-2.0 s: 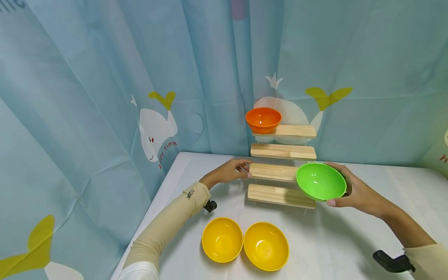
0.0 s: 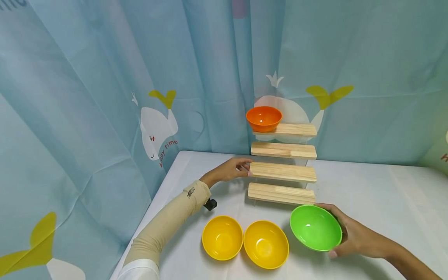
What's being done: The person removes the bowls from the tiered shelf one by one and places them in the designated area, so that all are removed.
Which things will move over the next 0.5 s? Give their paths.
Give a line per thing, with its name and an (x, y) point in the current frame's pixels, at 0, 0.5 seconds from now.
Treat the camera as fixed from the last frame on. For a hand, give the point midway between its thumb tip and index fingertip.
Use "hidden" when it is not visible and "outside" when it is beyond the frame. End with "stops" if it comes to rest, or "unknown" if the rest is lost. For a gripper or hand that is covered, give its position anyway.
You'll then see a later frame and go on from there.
green plastic bowl: (316, 228) (316, 241)
right hand: (330, 226) (330, 237)

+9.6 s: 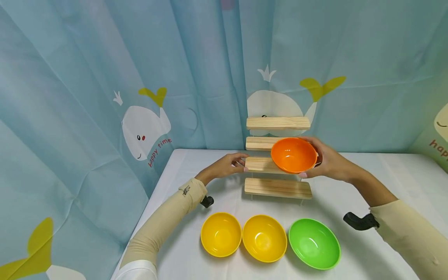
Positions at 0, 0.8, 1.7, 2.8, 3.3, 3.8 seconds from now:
orange plastic bowl: (294, 156) (309, 175) (334, 198) (355, 227) (366, 241) hidden
right hand: (306, 157) (321, 176) (348, 199) unknown

